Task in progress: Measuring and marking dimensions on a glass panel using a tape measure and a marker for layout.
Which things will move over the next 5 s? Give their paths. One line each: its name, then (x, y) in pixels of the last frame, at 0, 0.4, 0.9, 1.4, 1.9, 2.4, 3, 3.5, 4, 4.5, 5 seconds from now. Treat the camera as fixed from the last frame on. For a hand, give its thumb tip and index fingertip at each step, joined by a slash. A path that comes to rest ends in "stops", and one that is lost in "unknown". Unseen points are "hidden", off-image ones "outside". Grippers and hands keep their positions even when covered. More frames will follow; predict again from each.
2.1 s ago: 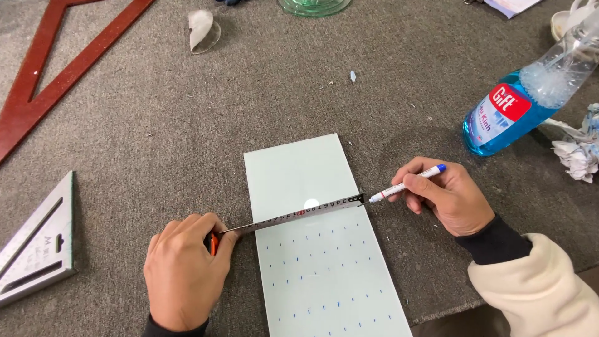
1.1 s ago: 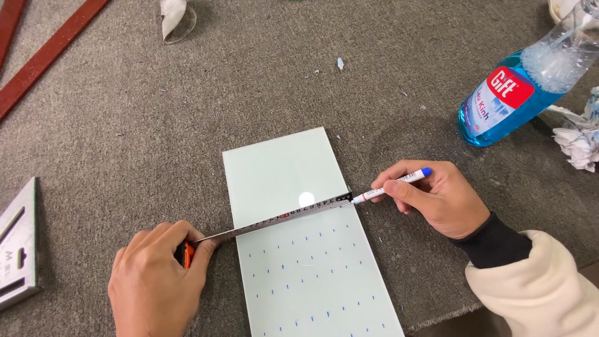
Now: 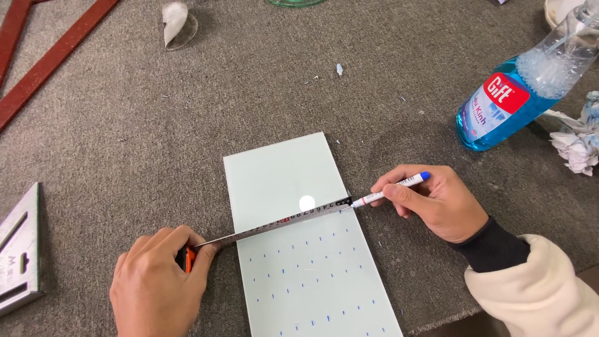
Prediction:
white marker with blue end: (389, 191) (384, 195) (379, 199) (378, 199) (378, 198) (383, 196) (367, 195) (365, 198) (365, 198) (366, 196) (356, 205)
right hand: (384, 189)/(374, 196) (380, 197)/(370, 200) (374, 205)/(365, 204) (375, 204)/(364, 203) (375, 204)/(364, 204) (381, 198)/(370, 201) (365, 195)/(361, 199) (363, 198)/(358, 200) (363, 199)/(358, 200) (363, 198)/(358, 200) (358, 209)/(345, 207)

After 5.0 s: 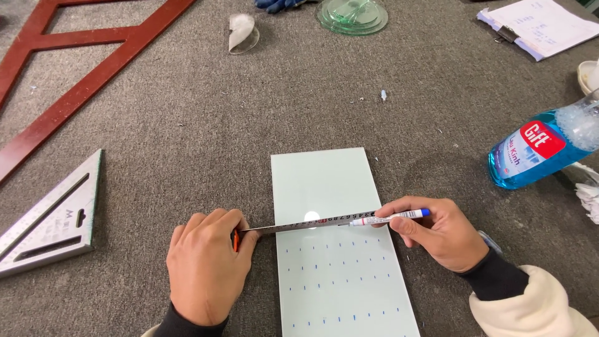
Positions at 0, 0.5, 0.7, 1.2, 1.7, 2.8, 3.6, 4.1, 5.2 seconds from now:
white marker with blue end: (389, 218) (387, 219) (387, 219) (387, 217) (382, 215) (372, 218) (373, 217) (362, 222) (360, 222)
right hand: (391, 221)/(378, 219) (389, 224)/(376, 219) (389, 224)/(376, 219) (390, 222)/(377, 218) (387, 213)/(374, 214) (376, 219)/(364, 220) (377, 217)/(365, 218) (366, 227)/(353, 223) (364, 228)/(351, 223)

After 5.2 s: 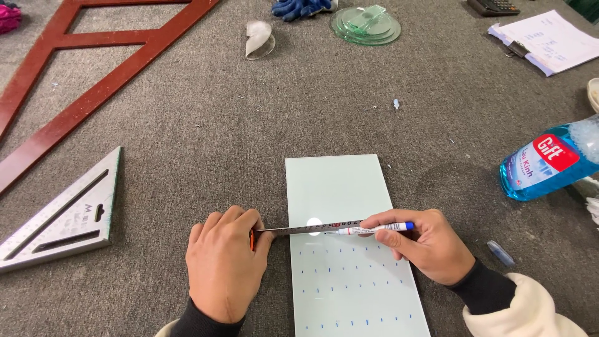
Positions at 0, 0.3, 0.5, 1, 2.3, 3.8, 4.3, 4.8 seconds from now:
orange and black tape measure: (252, 241) (253, 239) (254, 239) (255, 239) (258, 237) (263, 233) (262, 229) (266, 223)
white marker with blue end: (373, 228) (370, 223) (361, 227) (360, 228) (349, 229) hidden hidden (444, 196)
left hand: (269, 233)/(254, 243) (269, 233)/(254, 242) (270, 233)/(255, 242) (269, 232)/(255, 242) (271, 232)/(256, 239) (272, 231)/(260, 240) (272, 230)/(261, 233) (278, 222)/(261, 226)
right hand: (377, 234)/(364, 229) (374, 228)/(360, 224) (365, 232)/(352, 227) (363, 234)/(351, 229) (351, 235)/(338, 230) unknown

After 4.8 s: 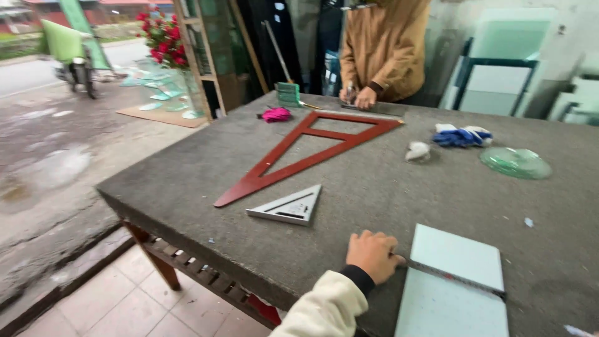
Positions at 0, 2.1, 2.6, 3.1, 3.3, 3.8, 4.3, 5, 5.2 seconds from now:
orange and black tape measure: (391, 256) (400, 232) (407, 235) (407, 235) (404, 235) (401, 239) (404, 238) (400, 236) (395, 240)
white marker with blue end: (580, 332) hidden hidden hidden outside (561, 283) (549, 292) outside outside
left hand: (400, 258)/(387, 256) (405, 238)/(391, 238) (407, 245)/(396, 244) (408, 246)/(397, 246) (406, 246)/(392, 245) (400, 249)/(393, 248) (400, 248)/(391, 247) (399, 246)/(387, 247) (395, 247)/(382, 250)

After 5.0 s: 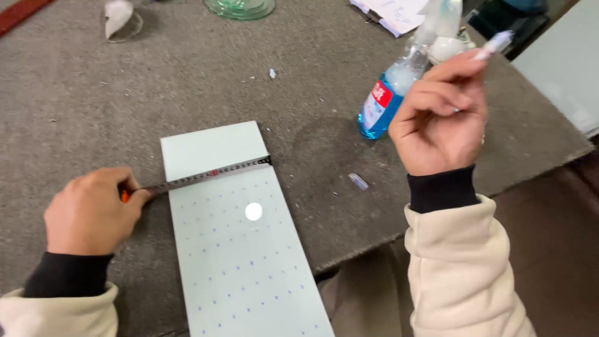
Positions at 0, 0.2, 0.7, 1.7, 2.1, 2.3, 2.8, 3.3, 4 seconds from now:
orange and black tape measure: (124, 194) (123, 200) (31, 276) outside (52, 268) (57, 266) (24, 284) outside outside
white marker with blue end: (489, 50) outside outside outside (311, 283) (320, 285) (432, 281) (385, 184) outside
translucent bluish marker cap: (358, 181) (358, 181) (358, 181) (358, 181) (358, 181) (358, 181) (358, 181) (355, 186) outside
left hand: (147, 195)/(130, 208) (145, 198)/(129, 214) (70, 255)/(54, 276) outside (81, 235)/(86, 246) (78, 241)/(81, 255) (56, 254)/(50, 265) (32, 257)/outside outside
right hand: (465, 71)/(472, 62) (592, 85)/(598, 71) outside outside (299, 328)/(283, 299) (314, 299)/(297, 284) (388, 291)/(395, 263) (358, 194)/(377, 202) outside

